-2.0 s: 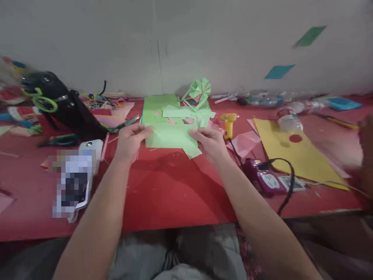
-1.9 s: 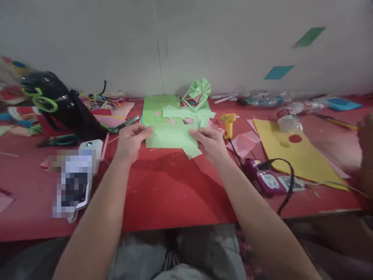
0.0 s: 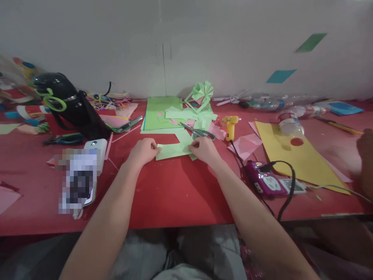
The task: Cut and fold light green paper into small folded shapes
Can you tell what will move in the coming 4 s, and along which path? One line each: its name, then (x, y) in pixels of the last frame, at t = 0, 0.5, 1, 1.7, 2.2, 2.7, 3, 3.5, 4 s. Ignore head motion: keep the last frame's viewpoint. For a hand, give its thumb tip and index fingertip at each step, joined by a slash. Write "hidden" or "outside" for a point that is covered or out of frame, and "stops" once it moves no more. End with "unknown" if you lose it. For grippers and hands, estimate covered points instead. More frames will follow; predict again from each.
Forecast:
light green folded paper: (174, 151) (175, 151) (177, 151) (175, 149) (173, 150) (178, 152) (178, 151) (179, 149) (178, 158)
left hand: (160, 149)/(156, 151) (161, 152)/(174, 153) (162, 158)/(176, 154) (161, 161)/(174, 149) (164, 159)/(171, 143) (165, 158)/(171, 144) (170, 157)/(173, 145) (174, 151)/(171, 140) (179, 153)/(178, 143)
right hand: (190, 147)/(192, 150) (190, 147)/(192, 145) (190, 148)/(191, 147) (171, 169)/(173, 151) (168, 176)/(170, 157) (192, 161)/(192, 158) (189, 146)/(191, 142) (193, 145)/(189, 134) (186, 138)/(182, 134)

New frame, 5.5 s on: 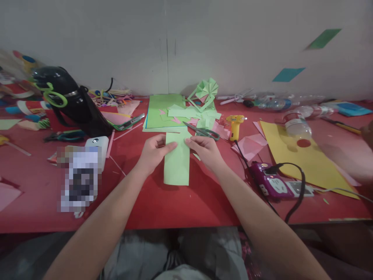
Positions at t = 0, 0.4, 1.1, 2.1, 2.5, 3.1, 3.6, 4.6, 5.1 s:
light green folded paper: (177, 159) (177, 160) (182, 151) (188, 145) (181, 150) (179, 155) (181, 144) (168, 139) (158, 119)
left hand: (179, 143)/(176, 140) (172, 137)/(169, 141) (179, 147)/(178, 146) (179, 152)/(173, 157) (180, 147)/(175, 149) (177, 146)/(173, 146) (169, 142)/(174, 140) (163, 137)/(160, 134) (167, 131)/(160, 122)
right hand: (185, 140)/(187, 149) (184, 140)/(186, 148) (191, 134)/(191, 142) (199, 129)/(199, 138) (191, 134)/(188, 138) (184, 143)/(190, 149) (187, 144)/(184, 145) (207, 142)/(207, 140) (200, 146)/(199, 142)

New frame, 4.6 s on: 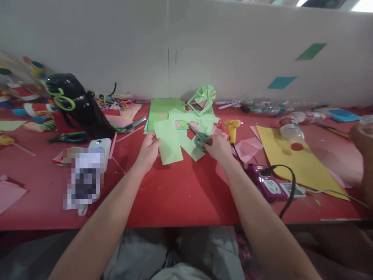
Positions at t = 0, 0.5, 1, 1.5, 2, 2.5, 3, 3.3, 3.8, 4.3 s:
light green folded paper: (168, 142) (159, 122) (162, 119) (161, 117) (162, 118) (162, 119) (162, 119) (158, 117) (171, 126) (175, 130)
gray-green handled scissors: (200, 136) (199, 132) (197, 150) (192, 154) (192, 154) (192, 154) (194, 154) (192, 155) (195, 154) (195, 153)
left hand: (164, 139)/(161, 136) (168, 133)/(161, 125) (164, 126)/(162, 120) (163, 125)/(161, 118) (164, 126)/(161, 119) (164, 125)/(161, 120) (163, 126)/(158, 120) (159, 124)/(152, 120) (172, 131)/(165, 123) (176, 135)/(169, 126)
right hand: (205, 144)/(205, 142) (198, 148)/(197, 144) (191, 158)/(200, 164) (186, 163)/(196, 170) (186, 162)/(196, 170) (187, 161)/(197, 170) (189, 160)/(198, 170) (188, 164)/(197, 173) (191, 157)/(195, 170) (190, 158)/(194, 169)

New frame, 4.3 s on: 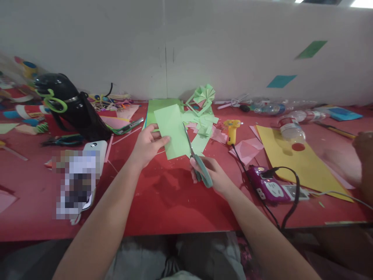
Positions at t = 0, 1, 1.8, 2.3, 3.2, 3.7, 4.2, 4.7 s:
light green folded paper: (173, 131) (172, 131) (172, 132) (176, 135) (175, 145) stops
left hand: (174, 137)/(167, 128) (172, 136)/(165, 127) (172, 137)/(165, 126) (175, 139)/(169, 130) (175, 135)/(174, 137) stops

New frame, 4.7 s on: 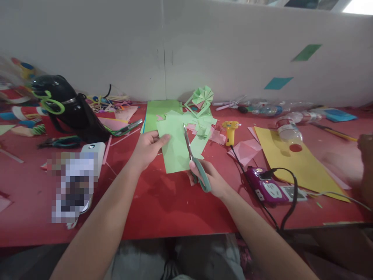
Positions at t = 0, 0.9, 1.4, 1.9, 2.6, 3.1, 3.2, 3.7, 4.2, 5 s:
light green folded paper: (174, 145) (179, 154) (177, 152) (176, 153) (176, 158) (181, 148) (180, 149) (177, 144) (179, 146) (180, 155)
gray-green handled scissors: (192, 158) (194, 157) (205, 139) stops
left hand: (172, 136)/(172, 135) (180, 144)/(180, 144) (175, 141)/(177, 141) (177, 145)/(176, 142) (172, 138)/(169, 140) (180, 146)/(174, 133) (186, 154)/(184, 139) (170, 148)/(170, 140) (175, 148)/(172, 143) (173, 144)/(176, 142)
right hand: (187, 163)/(192, 177) (187, 159)/(197, 171) (202, 151)/(211, 156) (192, 136)/(187, 144) (181, 148)/(189, 157) (185, 142)/(190, 151) (183, 144)/(188, 151) (193, 138)/(198, 147) (189, 142)/(185, 141) (186, 148)/(181, 144)

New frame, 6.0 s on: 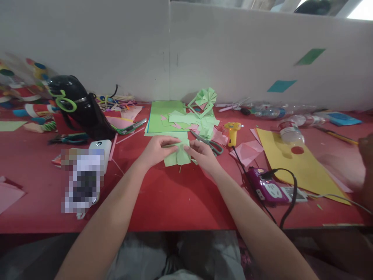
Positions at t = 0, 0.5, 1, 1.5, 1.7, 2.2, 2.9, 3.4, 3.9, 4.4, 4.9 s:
light green folded paper: (177, 154) (177, 156) (177, 156) (179, 159) (179, 159) (179, 160) (182, 149) (186, 148) (180, 150) (182, 150) (178, 153)
left hand: (181, 148)/(182, 143) (181, 147)/(181, 146) (180, 146)/(180, 147) (182, 150)/(181, 151) (183, 150)/(181, 153) (182, 149)/(179, 152) (178, 140)/(178, 141) (180, 146)/(178, 143) (177, 143)/(174, 140) (178, 144)/(178, 140) (183, 147)/(179, 142)
right hand: (184, 146)/(186, 150) (185, 145)/(188, 151) (185, 146)/(188, 153) (187, 145)/(187, 152) (186, 145)/(186, 151) (184, 147)/(186, 154) (182, 151)/(187, 153) (186, 150)/(189, 151) (187, 156)/(179, 151) (186, 145)/(184, 148) (183, 147)/(191, 152)

